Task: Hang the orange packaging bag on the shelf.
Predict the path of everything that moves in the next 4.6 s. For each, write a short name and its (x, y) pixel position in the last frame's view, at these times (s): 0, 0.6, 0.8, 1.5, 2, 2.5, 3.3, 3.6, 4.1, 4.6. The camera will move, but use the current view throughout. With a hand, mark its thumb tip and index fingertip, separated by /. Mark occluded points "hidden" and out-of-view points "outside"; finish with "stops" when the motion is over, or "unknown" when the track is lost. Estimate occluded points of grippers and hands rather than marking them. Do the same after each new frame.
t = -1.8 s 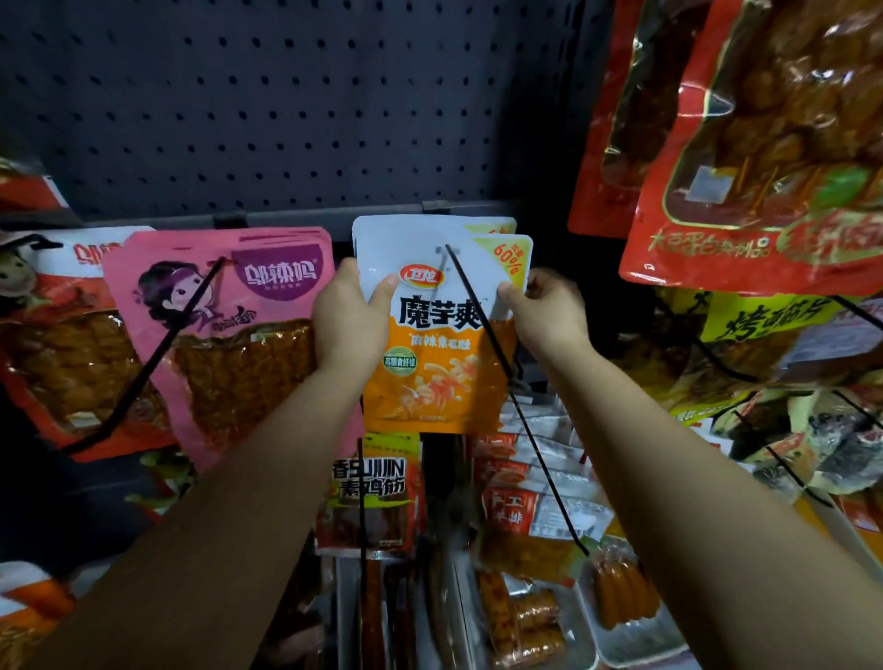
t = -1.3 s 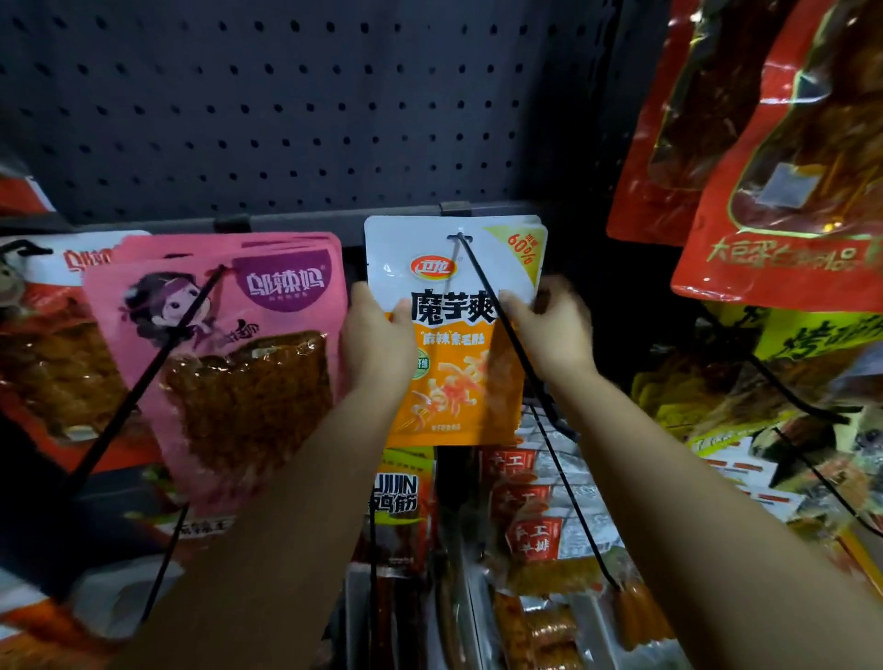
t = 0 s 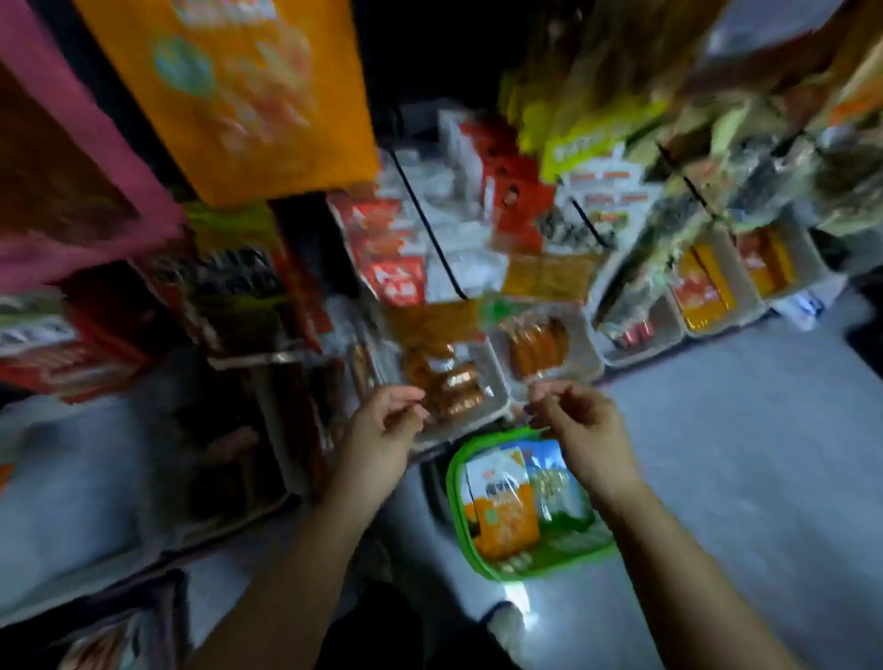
orange and white snack bag: hidden (462, 477) (462, 477) (494, 494) (502, 493) (506, 464) (241, 366) (1, 383) outside (19, 183)
orange and white snack bag: (501, 503) (501, 503) (506, 498) (553, 491) (552, 491) (553, 486) (526, 421) (443, 381) (321, 236) (314, 226)
left hand: (417, 415)/(426, 401) (492, 510)/(488, 506) (497, 500)/(485, 495) (491, 494)/(476, 479) (492, 486)/(486, 483) (497, 462)/(502, 466) (248, 324)/(285, 287) outside outside outside
right hand: (536, 402)/(528, 403) (530, 523)/(535, 517) (518, 502)/(527, 500) (568, 496)/(573, 502) (565, 497)/(570, 503) (570, 489)/(565, 494) (578, 311)/(588, 306) (514, 233)/(511, 213) (438, 134)/(445, 140) (410, 135)/(418, 141)

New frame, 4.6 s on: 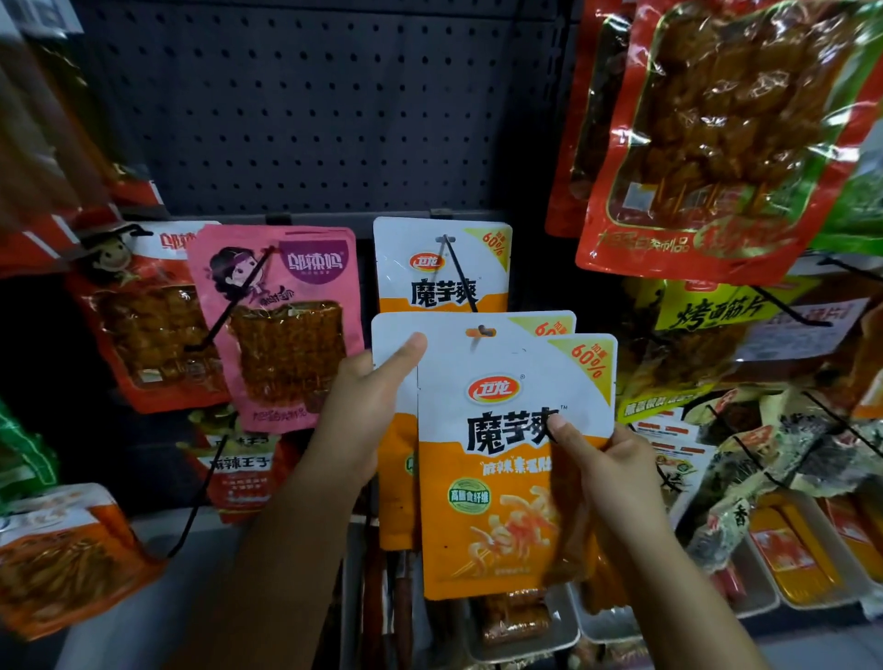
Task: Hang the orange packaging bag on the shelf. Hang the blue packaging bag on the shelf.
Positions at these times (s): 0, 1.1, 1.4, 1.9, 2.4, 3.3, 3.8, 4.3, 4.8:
orange and white snack bag: (399, 421) (420, 296) (435, 280) (440, 267) (440, 267) (440, 267) hidden hidden hidden
orange and white snack bag: (513, 463) (476, 357) (485, 394) (475, 456) (488, 425) (453, 364) (438, 328) (441, 321) (444, 318)
left hand: (420, 339)/(436, 336) (399, 246)/(390, 253) (411, 291)/(373, 281) (423, 371)/(433, 357) (423, 348)/(433, 330) (400, 308)/(400, 318) (392, 255)/(383, 260) (390, 383)/(386, 383) (393, 378)/(383, 391)
right hand: (551, 417)/(557, 422) (503, 309)/(512, 321) (515, 352)/(517, 351) (512, 424)/(508, 417) (553, 345)/(543, 352) (517, 315)/(512, 313) (490, 271)/(492, 278) (486, 385)/(496, 381) (485, 377)/(492, 387)

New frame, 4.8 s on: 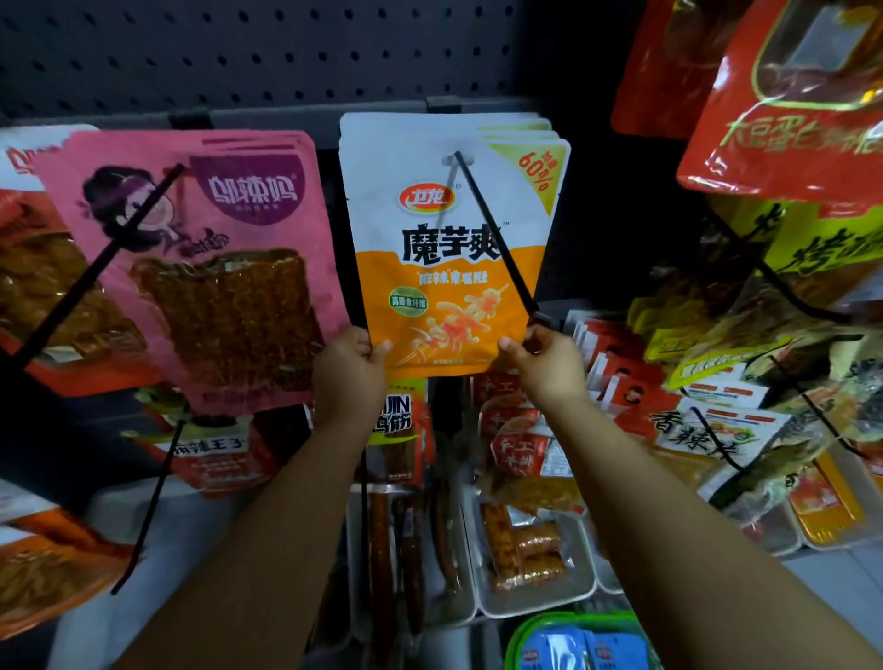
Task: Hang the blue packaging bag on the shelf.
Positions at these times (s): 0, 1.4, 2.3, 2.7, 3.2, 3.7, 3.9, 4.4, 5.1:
orange and white snack bag: (450, 260) hidden hidden hidden (432, 225) stops
blue snack bag: (555, 651) outside outside outside outside hidden hidden hidden hidden
blue snack bag: (618, 652) outside outside outside (595, 669) (201, 277) outside outside outside
left hand: (386, 341)/(373, 361) outside outside outside outside unknown
right hand: (503, 334)/(511, 345) outside outside outside outside unknown

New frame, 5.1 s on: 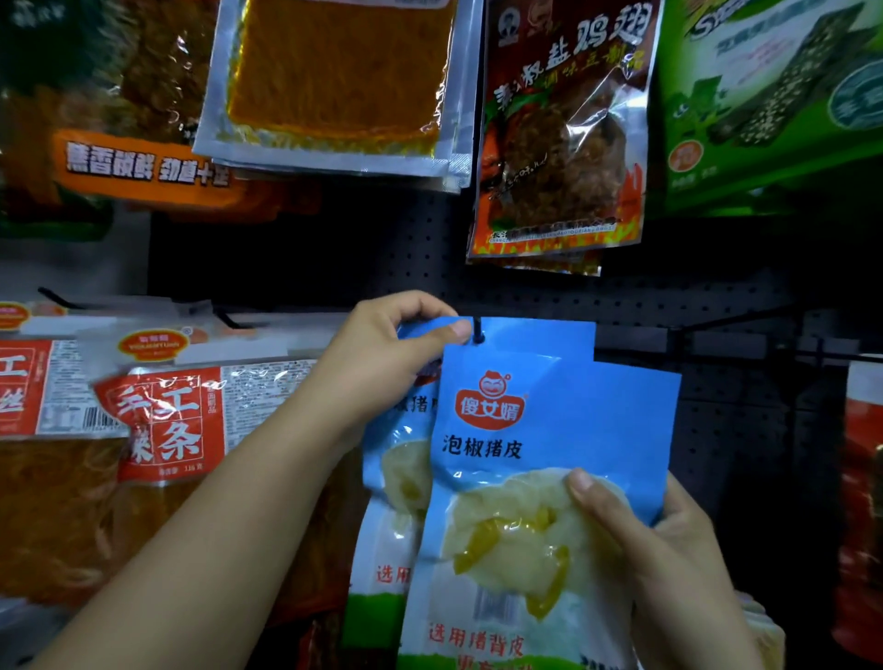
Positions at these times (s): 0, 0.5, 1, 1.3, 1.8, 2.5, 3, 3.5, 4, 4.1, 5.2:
blue snack bag: (407, 463) (443, 414) (473, 399) (472, 395) (506, 348) hidden hidden hidden hidden hidden hidden
blue snack bag: (541, 522) (534, 474) (548, 506) (554, 507) (515, 523) (475, 479) (490, 436) (491, 417) (491, 409) (493, 408) hidden
left hand: (466, 322)/(464, 330) (458, 376)/(442, 357) (460, 361)/(443, 348) (469, 364)/(437, 334) (472, 388)/(469, 375) (417, 323)/(426, 316) (450, 390)/(438, 384) (463, 367)/(443, 370) (466, 405)/(443, 404) (465, 410)/(444, 412) outside
right hand: (572, 498)/(566, 456) (555, 429)/(563, 420) (570, 455)/(578, 448) (578, 457)/(582, 447) (594, 432)/(565, 411) (546, 331)/(526, 339) (548, 388)/(564, 436) (538, 374)/(557, 407) (526, 455)/(529, 487) (531, 453)/(541, 494) unknown

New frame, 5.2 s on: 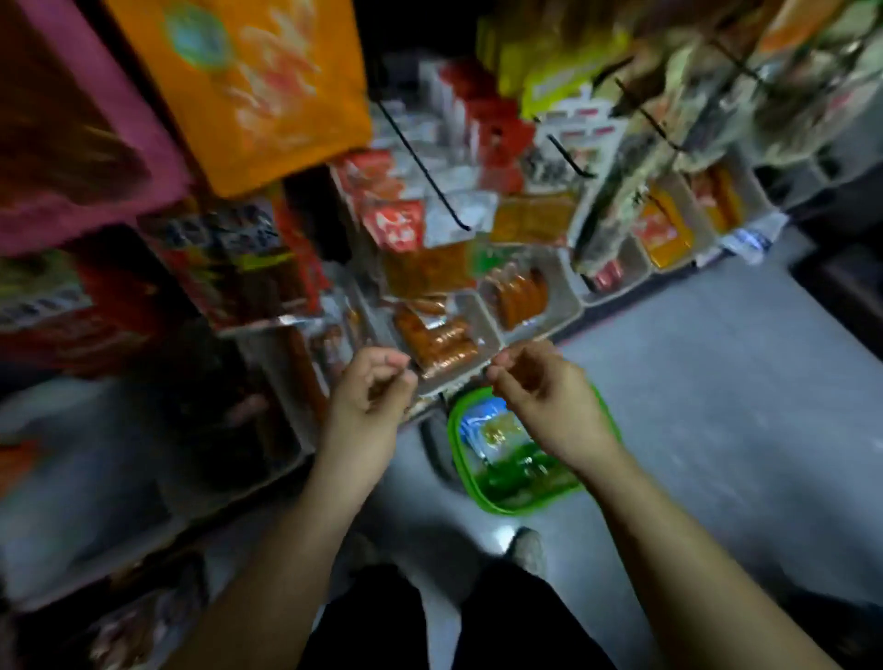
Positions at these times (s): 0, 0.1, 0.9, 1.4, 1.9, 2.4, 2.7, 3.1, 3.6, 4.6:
blue snack bag: (494, 439) (494, 439) (498, 431) (503, 431) (492, 427) (510, 415) (448, 336) hidden hidden hidden
blue snack bag: hidden hidden (543, 427) (546, 433) (534, 457) (604, 429) (612, 347) outside hidden hidden
left hand: (409, 374)/(410, 366) (471, 384)/(477, 374) (508, 444)/(490, 425) (504, 433)/(475, 431) (501, 445)/(489, 433) (513, 411)/(507, 402) (444, 323)/(434, 308) unknown
right hand: (487, 369)/(492, 374) (540, 387)/(544, 388) (545, 433)/(549, 428) (541, 428)/(552, 430) (531, 435)/(547, 436) (618, 402)/(608, 400) (652, 289)/(611, 274) unknown

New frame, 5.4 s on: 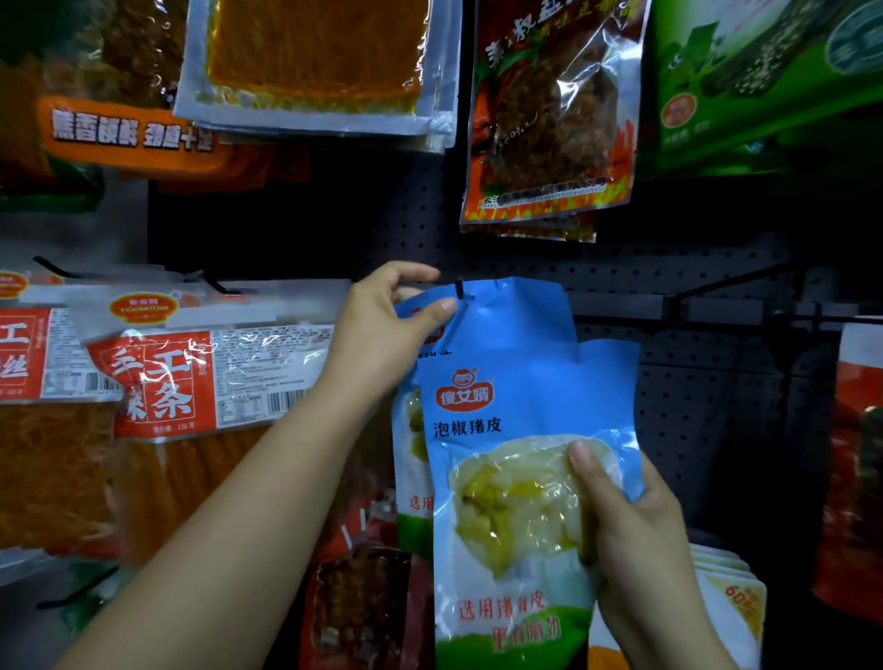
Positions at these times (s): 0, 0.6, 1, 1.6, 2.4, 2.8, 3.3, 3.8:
blue snack bag: (462, 352) (471, 350) (474, 356) (494, 329) hidden hidden hidden hidden
blue snack bag: (531, 500) (518, 441) (538, 459) (483, 496) (453, 419) (449, 416) (462, 409) (477, 388)
left hand: (451, 296)/(440, 272) (457, 313)/(448, 299) (466, 328)/(424, 289) (454, 366)/(458, 358) (412, 264)/(424, 269) (399, 268)/(409, 273) (428, 340)/(408, 322) (451, 339)/(439, 339)
right hand: (569, 451)/(563, 436) (550, 394)/(551, 396) (563, 408)/(567, 413) (579, 397)/(564, 382) (518, 262)/(508, 297) (511, 262)/(503, 293) (524, 321)/(518, 351) (529, 317)/(558, 352)

